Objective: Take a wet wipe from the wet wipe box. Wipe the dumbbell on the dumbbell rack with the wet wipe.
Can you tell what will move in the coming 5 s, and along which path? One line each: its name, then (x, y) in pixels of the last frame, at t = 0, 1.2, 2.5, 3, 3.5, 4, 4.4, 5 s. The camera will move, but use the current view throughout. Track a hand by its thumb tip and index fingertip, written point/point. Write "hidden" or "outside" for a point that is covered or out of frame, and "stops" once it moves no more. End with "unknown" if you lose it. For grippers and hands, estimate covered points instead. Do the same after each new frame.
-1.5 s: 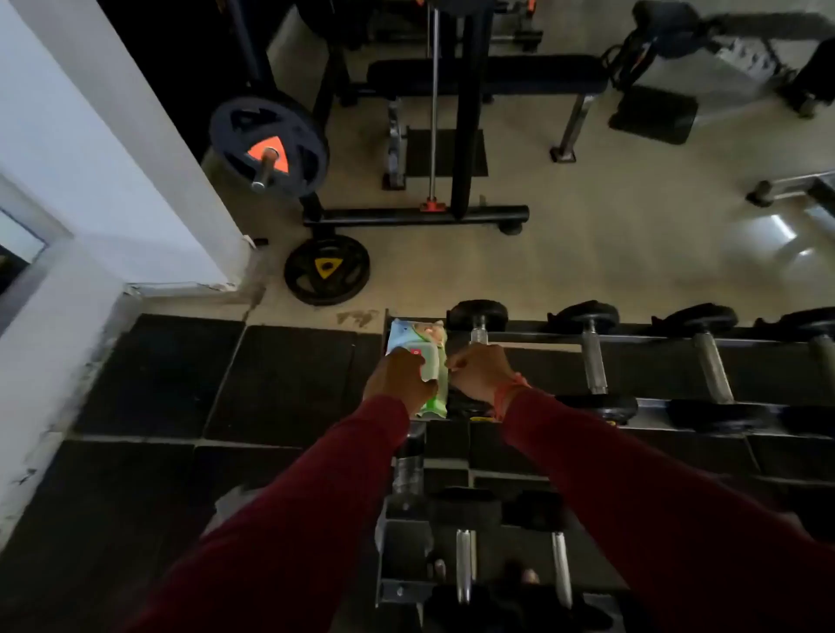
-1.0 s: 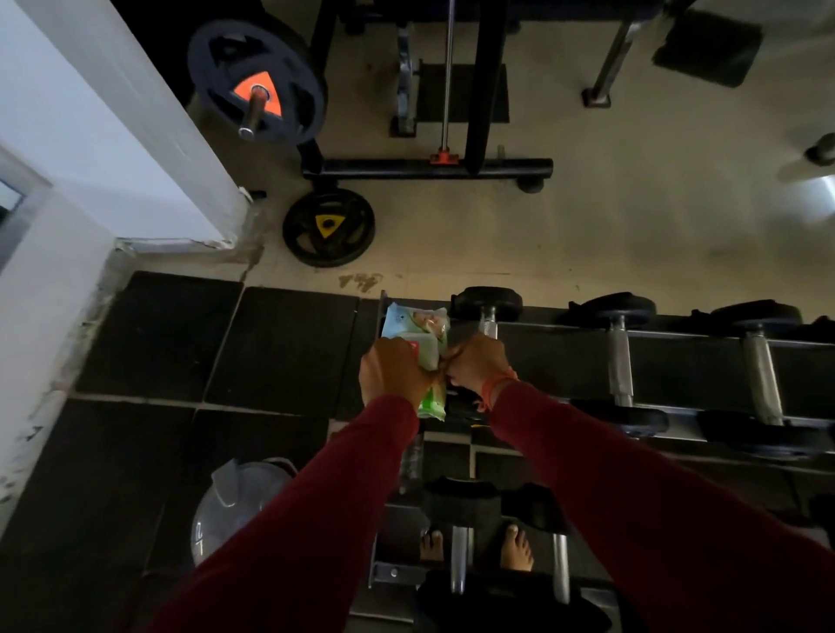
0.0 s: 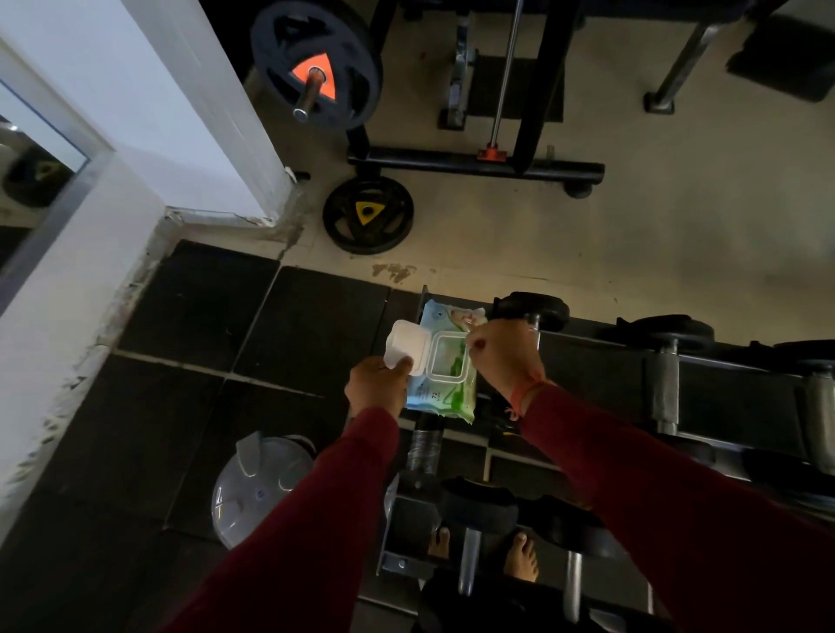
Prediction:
white wet wipe: hidden (447, 357) (499, 298) (543, 386) (532, 402) (526, 390) stops
left hand: (409, 359)/(400, 369) (426, 368)/(411, 376) (429, 367)/(402, 373) (489, 396)/(479, 382) (522, 436)/(515, 402) (518, 434)/(505, 395) stops
right hand: (480, 345)/(469, 352) (452, 353)/(464, 351) (537, 274)/(519, 273) (554, 371)/(557, 361) (539, 382)/(542, 390) (531, 390)/(548, 391) (536, 385)/(547, 389) (534, 390)/(540, 388)

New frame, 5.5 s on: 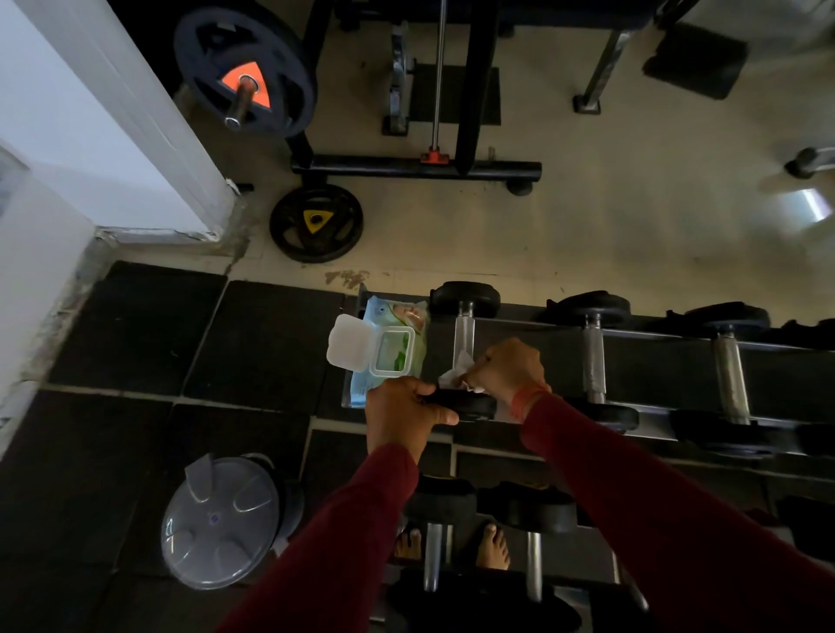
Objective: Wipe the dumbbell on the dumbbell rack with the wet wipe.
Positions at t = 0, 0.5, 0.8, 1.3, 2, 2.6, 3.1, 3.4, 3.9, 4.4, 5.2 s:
white wet wipe: (457, 373) (452, 370) (448, 368) (478, 380) (462, 332) (467, 323) (470, 323) (452, 320) (450, 317) (452, 320) (464, 365)
right hand: (462, 379)/(478, 372) (454, 378)/(468, 371) (451, 365)/(463, 361) (486, 376)/(479, 374) (466, 323)/(471, 327) (476, 317)/(482, 316) (477, 317)/(485, 317) (455, 308)/(466, 308) (453, 308)/(466, 310) (454, 311)/(469, 313) (469, 359)/(478, 365)

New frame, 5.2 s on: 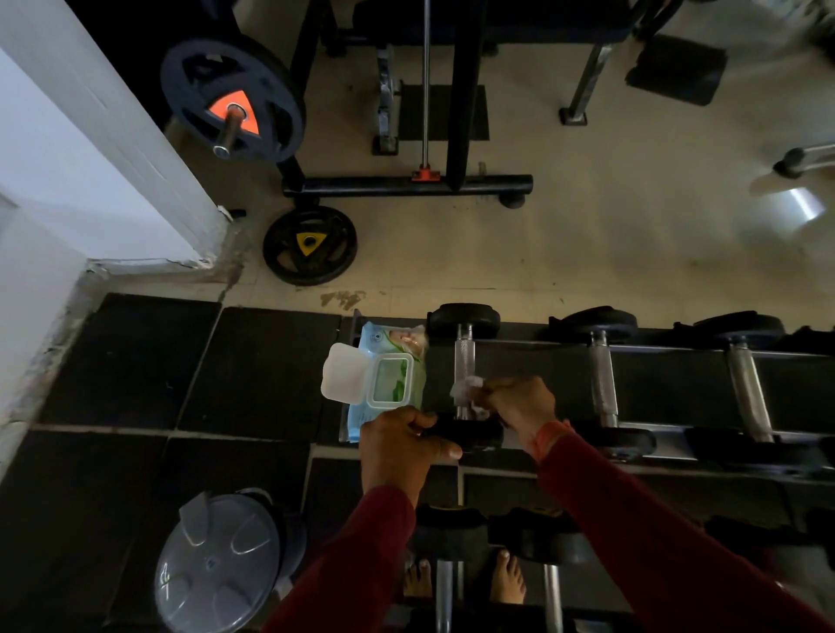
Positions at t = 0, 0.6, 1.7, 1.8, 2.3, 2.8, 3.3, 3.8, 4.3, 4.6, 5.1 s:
white wet wipe: (467, 392) (462, 393) (489, 371) (486, 362) (476, 380) (468, 356) (456, 361) (495, 393) (615, 406) (587, 409) (602, 410)
left hand: (459, 456)/(441, 428) (465, 455)/(443, 424) (493, 445)/(491, 414) (488, 447)/(488, 410) (484, 456)/(472, 406) (462, 453)/(446, 416) (458, 453)/(441, 417) (452, 423)/(457, 410) (622, 449)/(605, 420) (638, 455)/(625, 430) (629, 457)/(594, 423)
right hand: (472, 385)/(481, 391) (458, 383)/(460, 380) (498, 363)/(488, 352) (494, 349)/(486, 345) (482, 373)/(477, 369) (469, 348)/(476, 346) (453, 344)/(454, 346) (493, 388)/(496, 372) (619, 415)/(620, 397) (586, 407)/(598, 401) (604, 417)/(617, 407)

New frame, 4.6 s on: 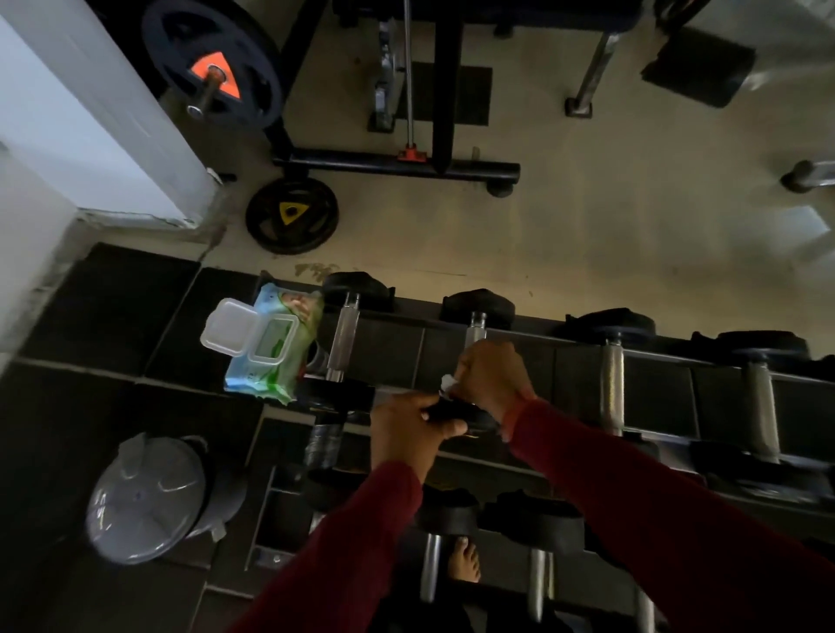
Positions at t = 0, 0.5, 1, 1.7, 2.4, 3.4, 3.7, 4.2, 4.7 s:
white wet wipe: (449, 385) (458, 387) (466, 390) (484, 393) (478, 330) (492, 333) (469, 328) stops
left hand: (469, 429)/(459, 404) (465, 431)/(444, 397) stops
right hand: (449, 383)/(461, 379) (460, 394)/(471, 385) (478, 395)/(484, 389) (492, 387)/(492, 392) (486, 324)/(489, 322) (490, 331)/(496, 335) (477, 323)/(481, 321) stops

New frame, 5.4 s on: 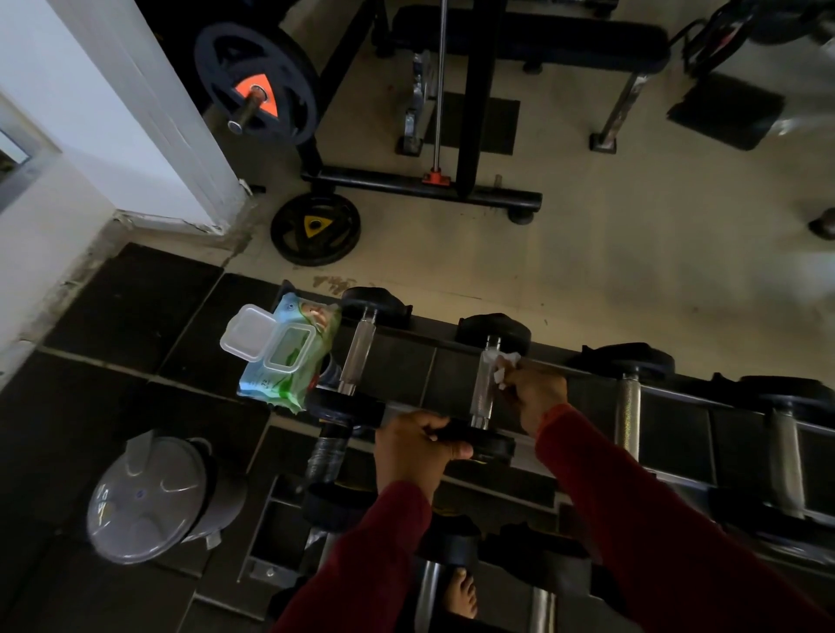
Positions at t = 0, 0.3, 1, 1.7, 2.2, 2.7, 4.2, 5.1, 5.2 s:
white wet wipe: (501, 365) (487, 406) (474, 381) (511, 371) (493, 377) (493, 362) (559, 405) (601, 451) (612, 451)
left hand: (472, 454)/(452, 421) (473, 455)/(454, 423) (472, 449)/(455, 419) (499, 465)/(500, 433) (484, 468)/(481, 423) (476, 461)/(449, 412) (482, 438)/(490, 404) (641, 516)/(608, 474) (635, 515)/(611, 475)
right hand: (500, 364)/(502, 365) (492, 399)/(493, 402) (471, 371)/(472, 375) (513, 379)/(509, 368) (497, 384)/(497, 382) (495, 365)/(501, 360) (569, 411)/(556, 390) (613, 453)/(624, 450) (617, 459)/(634, 454)

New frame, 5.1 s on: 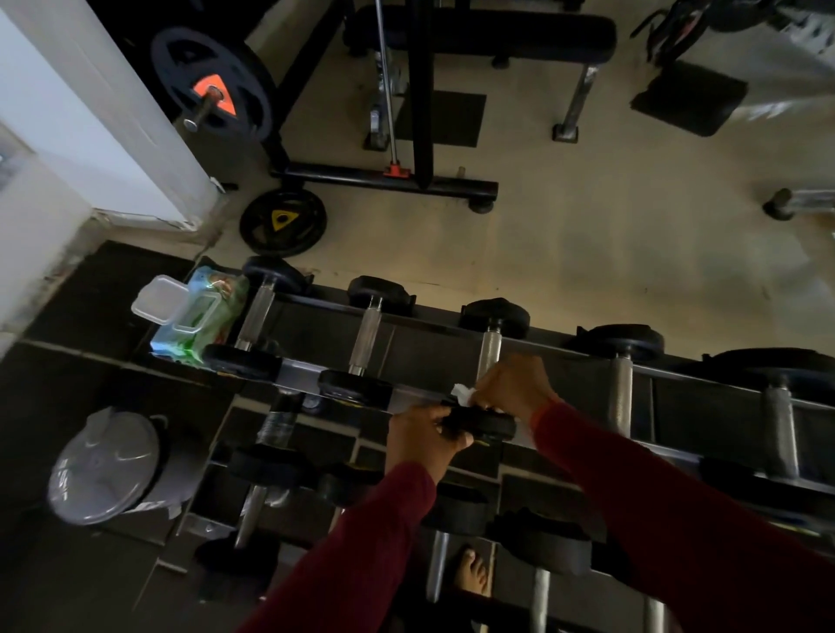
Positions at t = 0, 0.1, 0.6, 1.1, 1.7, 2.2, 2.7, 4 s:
white wet wipe: (462, 394) (470, 394) (468, 396) (486, 394) (490, 399) (489, 393) (493, 329) (506, 338)
left hand: (473, 441)/(456, 409) (470, 441)/(457, 410) (464, 447)/(453, 410) (469, 425)/(466, 413) (475, 423)/(459, 402) (473, 421)/(462, 406) (483, 429)/(464, 405) (480, 428)/(466, 407)
right hand: (470, 395)/(483, 393) (472, 399)/(491, 396) (470, 400)/(491, 395) (496, 401)/(504, 403) (505, 392)/(508, 399) (496, 400)/(502, 395) (496, 323)/(507, 333) (500, 333)/(503, 338)

